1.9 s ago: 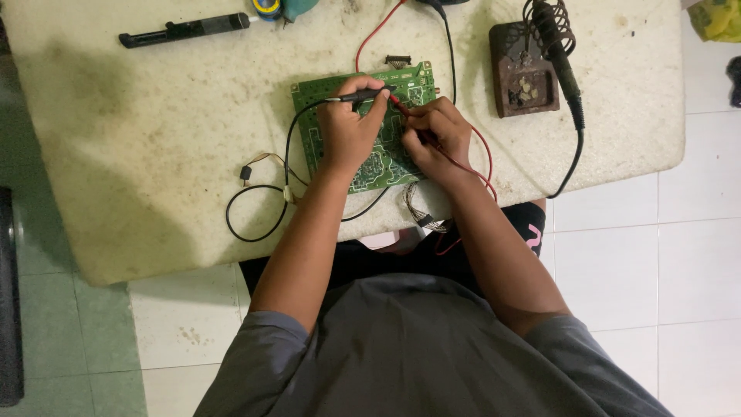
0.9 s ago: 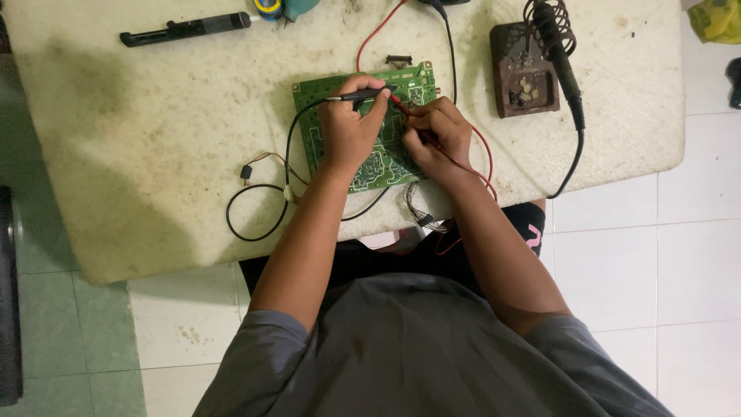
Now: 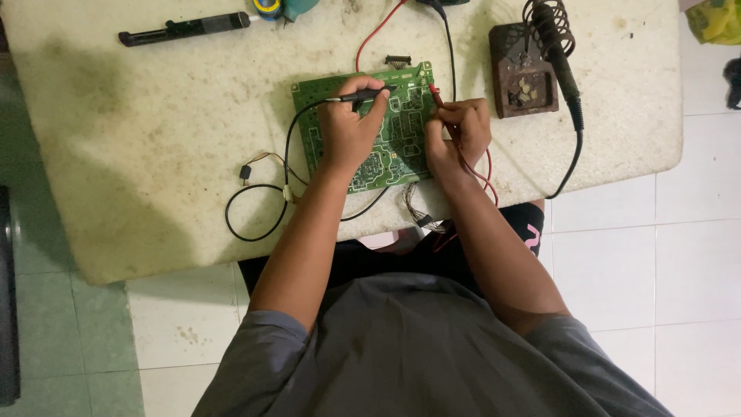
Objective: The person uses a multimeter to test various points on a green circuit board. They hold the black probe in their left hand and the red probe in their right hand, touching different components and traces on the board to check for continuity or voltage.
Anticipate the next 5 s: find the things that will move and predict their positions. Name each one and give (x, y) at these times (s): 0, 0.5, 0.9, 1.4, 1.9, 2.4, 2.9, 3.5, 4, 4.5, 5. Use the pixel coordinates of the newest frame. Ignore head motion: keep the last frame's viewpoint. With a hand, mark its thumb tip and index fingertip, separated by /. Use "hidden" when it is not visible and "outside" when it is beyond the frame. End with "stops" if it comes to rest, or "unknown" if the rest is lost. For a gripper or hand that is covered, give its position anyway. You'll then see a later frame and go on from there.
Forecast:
black multimeter probe: (364, 95) (363, 95) (364, 95) (370, 103) (376, 102) stops
left hand: (385, 91)/(382, 89) (385, 91)/(383, 88) (385, 91)/(382, 89) (393, 95)/(390, 95) stops

